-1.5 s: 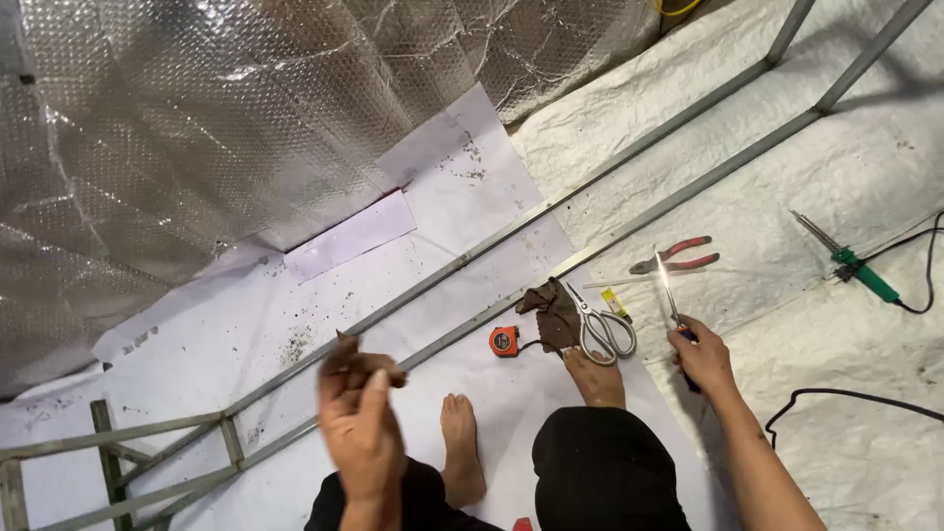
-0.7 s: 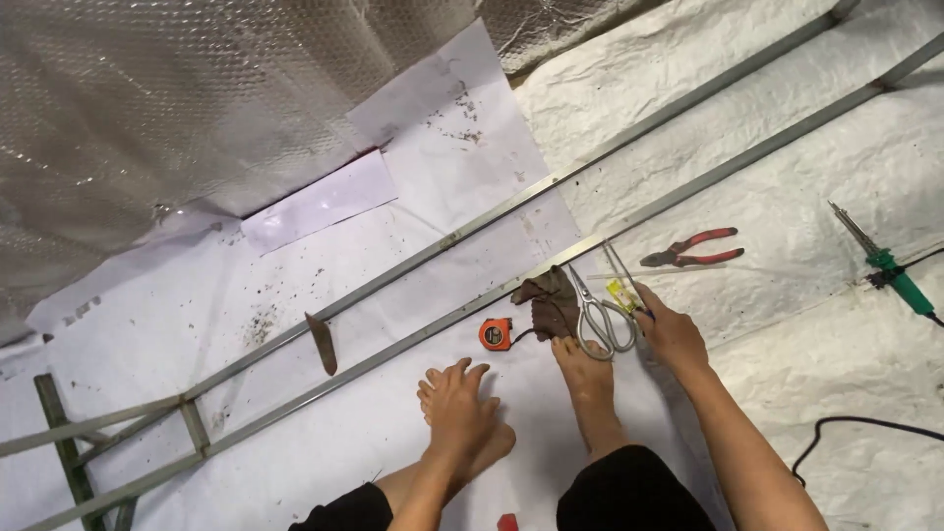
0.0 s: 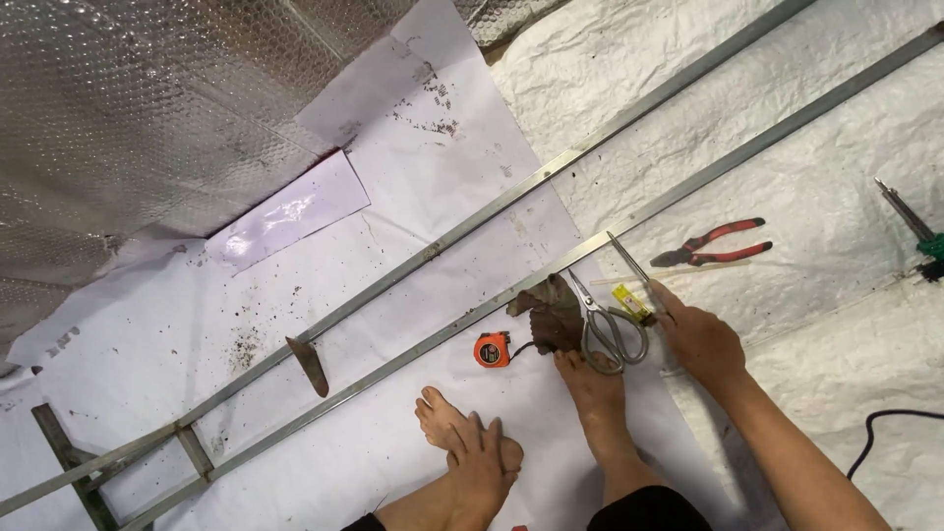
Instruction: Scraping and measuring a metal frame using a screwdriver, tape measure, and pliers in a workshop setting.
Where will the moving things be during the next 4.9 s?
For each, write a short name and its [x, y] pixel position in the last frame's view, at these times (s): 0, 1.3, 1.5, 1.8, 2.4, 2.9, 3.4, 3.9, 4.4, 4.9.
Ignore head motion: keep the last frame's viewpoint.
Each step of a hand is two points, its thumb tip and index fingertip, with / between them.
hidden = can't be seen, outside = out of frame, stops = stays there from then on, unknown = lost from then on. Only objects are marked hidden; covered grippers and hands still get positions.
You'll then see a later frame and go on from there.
screwdriver with blue and orange handle: [649, 286] [614, 199] [610, 201] [633, 182] [614, 204] [678, 277] [694, 262] [686, 266] [689, 268] [669, 272]
left hand: [515, 474]/[494, 421] [485, 488]/[493, 432] [487, 493]/[495, 433] [483, 489]/[493, 432] [502, 505]/[493, 433] [572, 358]/[576, 321] [481, 453]/[475, 404] [504, 492]/[496, 425] [483, 487]/[484, 427] [484, 489]/[484, 428]
right hand: [660, 313]/[654, 283] [620, 215]/[620, 194] [623, 220]/[614, 205] [633, 209]/[639, 179] [623, 239]/[632, 188] [694, 314]/[693, 289] [713, 290]/[710, 271] [699, 293]/[693, 274] [704, 299]/[694, 275] [682, 308]/[682, 284]

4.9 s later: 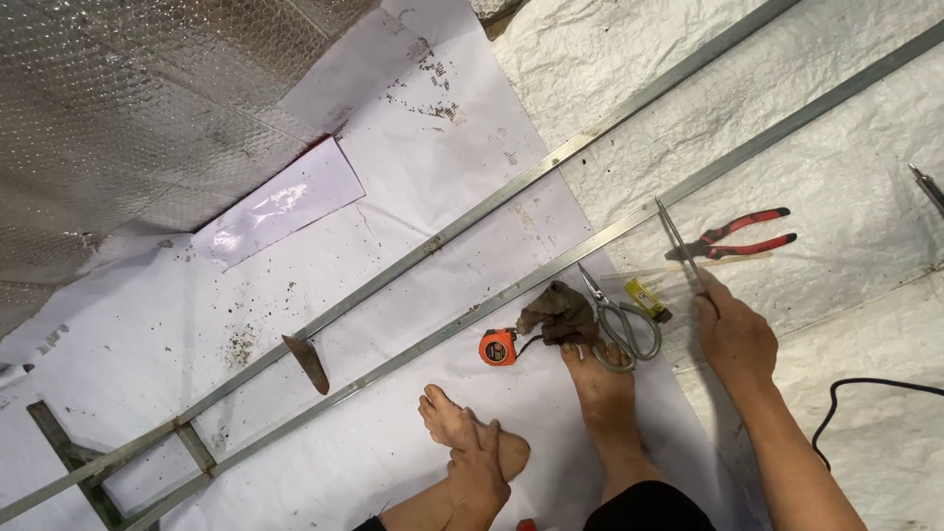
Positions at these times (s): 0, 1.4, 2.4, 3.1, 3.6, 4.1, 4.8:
screwdriver with blue and orange handle: [689, 264] [631, 255] [631, 136] [676, 180] [617, 202] [599, 219] [599, 220]
right hand: [702, 302]/[702, 276] [643, 281]/[652, 269] [623, 177]/[644, 161] [669, 211]/[674, 179] [622, 222]/[618, 201] [616, 243]/[605, 220] [617, 244]/[605, 222]

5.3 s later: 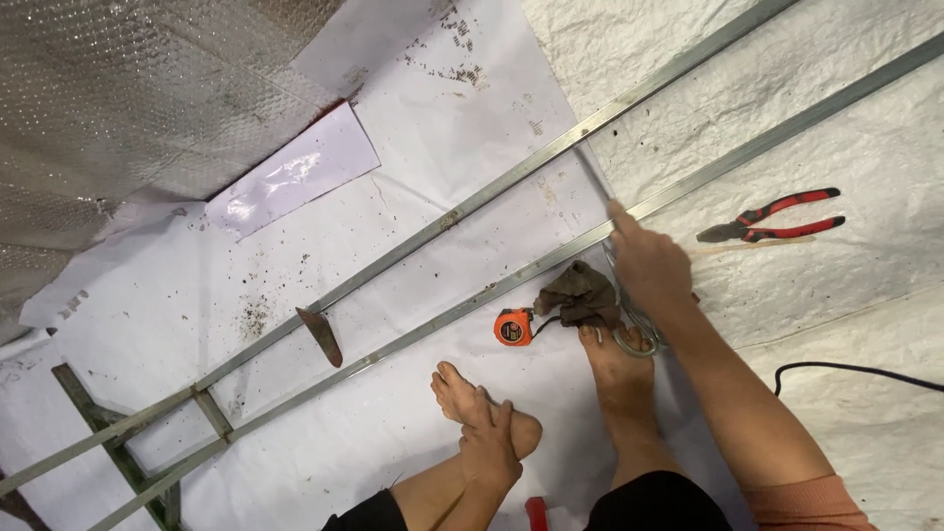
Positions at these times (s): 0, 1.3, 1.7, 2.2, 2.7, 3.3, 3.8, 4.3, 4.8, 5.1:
screwdriver with blue and orange handle: [609, 202] [618, 203] [647, 181] [687, 153] [811, 71] [806, 66] [788, 90] [773, 74] [762, 74] [766, 69]
right hand: [616, 233]/[615, 208] [627, 231]/[623, 203] [651, 207]/[651, 185] [683, 178]/[691, 147] [803, 110]/[811, 72] [806, 111]/[811, 74] [785, 102]/[791, 76] [776, 81]/[782, 61] [768, 70]/[758, 72] [774, 70]/[756, 80]

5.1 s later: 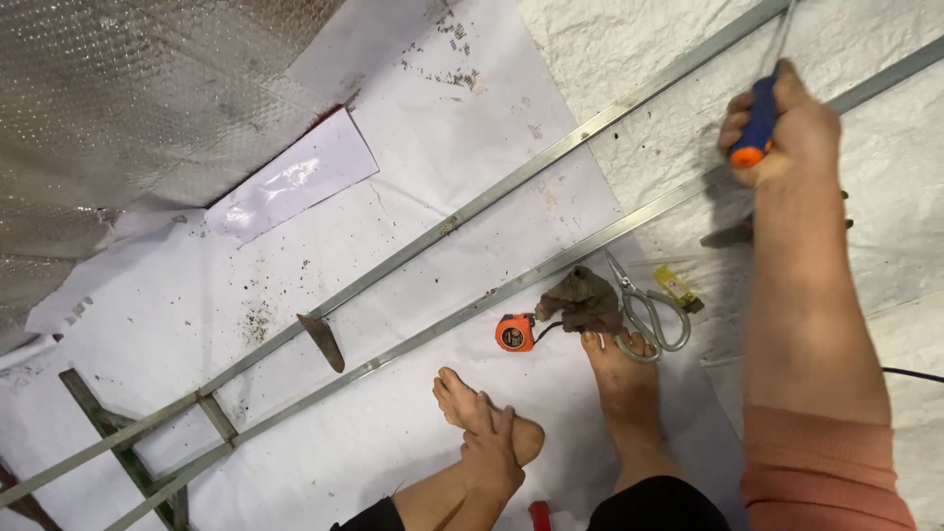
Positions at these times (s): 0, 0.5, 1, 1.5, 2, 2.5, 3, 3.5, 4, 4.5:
screwdriver with blue and orange handle: [771, 68] [796, 54] [621, 320] [589, 340] [586, 344] [590, 343] [582, 343] [582, 349] [559, 345] [569, 356]
left hand: [506, 468]/[507, 407] [508, 466]/[507, 405] [509, 464]/[508, 406] [537, 445]/[510, 407] [592, 336]/[610, 342] [590, 336]/[609, 342] [584, 334]/[592, 335] [577, 336]/[586, 336] [556, 328]/[572, 337] [566, 340]/[586, 349]
right hand: [780, 69]/[761, 79] [805, 61]/[799, 47] [638, 355]/[629, 317] [602, 360]/[589, 332] [593, 358]/[585, 336] [601, 353]/[596, 333] [587, 356]/[584, 330] [586, 362]/[582, 336] [554, 355]/[541, 349] [562, 365]/[554, 351]

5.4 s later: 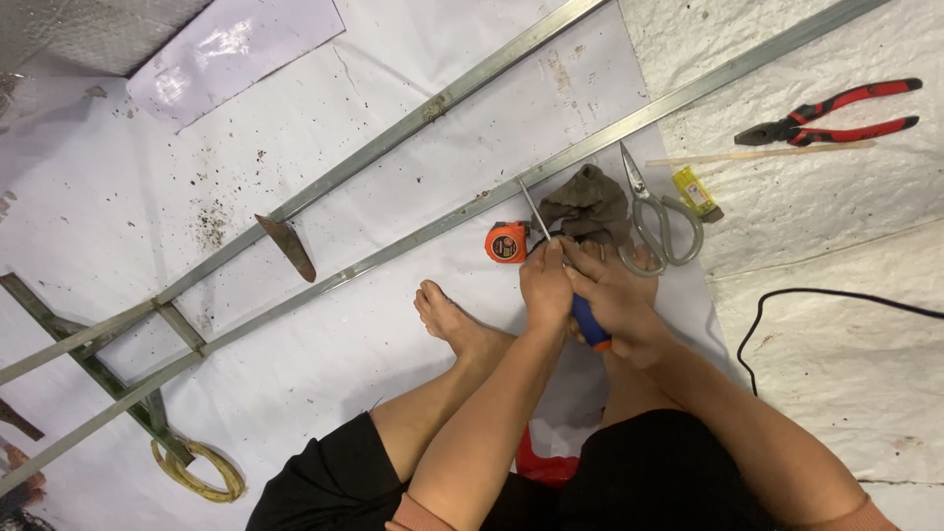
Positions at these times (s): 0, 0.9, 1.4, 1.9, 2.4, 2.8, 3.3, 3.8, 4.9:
screwdriver with blue and orange handle: [562, 260] [584, 267] [582, 260] [566, 279] [558, 260] [561, 253] [528, 277] [495, 262] [479, 274]
left hand: [556, 239]/[570, 244] [576, 245]/[595, 266] [576, 240]/[592, 252] [555, 262]/[577, 270] [550, 242]/[563, 250] [553, 233]/[567, 237] [471, 321]/[472, 295] [512, 258]/[509, 246] [486, 265]/[490, 244]
right hand: [564, 266]/[559, 248] [594, 284]/[581, 250] [586, 272]/[583, 244] [572, 305]/[565, 269] [566, 278]/[560, 251] [561, 269]/[560, 238] [561, 330]/[543, 279] [516, 304]/[504, 262] [487, 307]/[489, 278]

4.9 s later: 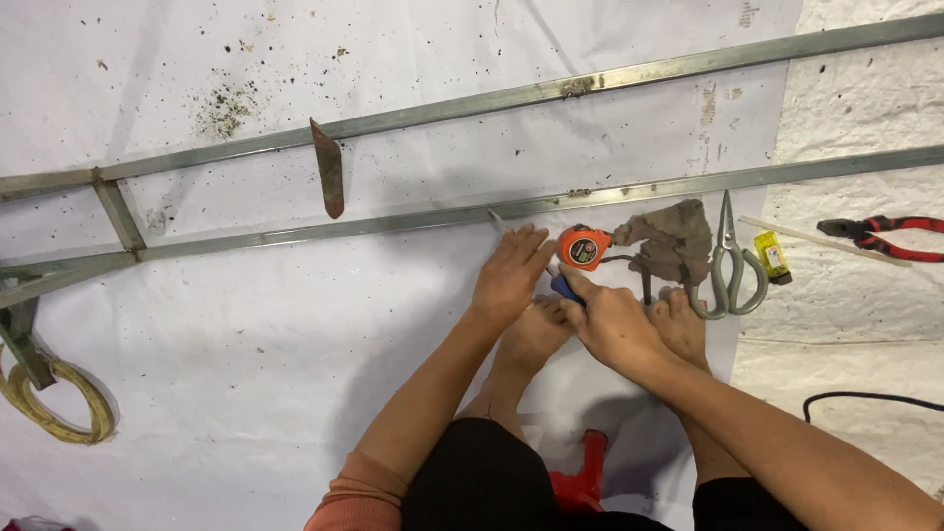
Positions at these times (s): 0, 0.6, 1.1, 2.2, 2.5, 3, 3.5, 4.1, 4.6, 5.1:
screwdriver with blue and orange handle: [544, 268] [545, 266] [551, 268] [521, 274] [548, 274] [545, 275] [537, 275] [541, 277] [528, 266] [545, 286]
left hand: [543, 261]/[554, 241] [543, 260]/[554, 242] [550, 260]/[563, 244] [520, 256]/[529, 240] [547, 261]/[559, 246] [545, 262]/[557, 245] [530, 256]/[546, 241] [537, 261]/[554, 242] [527, 249]/[537, 230] [551, 273]/[560, 252]
right hand: [565, 306]/[563, 276] [564, 306]/[566, 275] [572, 309]/[571, 277] [536, 310]/[541, 287] [567, 312]/[567, 281] [562, 316]/[563, 284] [555, 308]/[556, 276] [563, 312]/[563, 280] [542, 299]/[545, 265] [565, 325]/[563, 292]

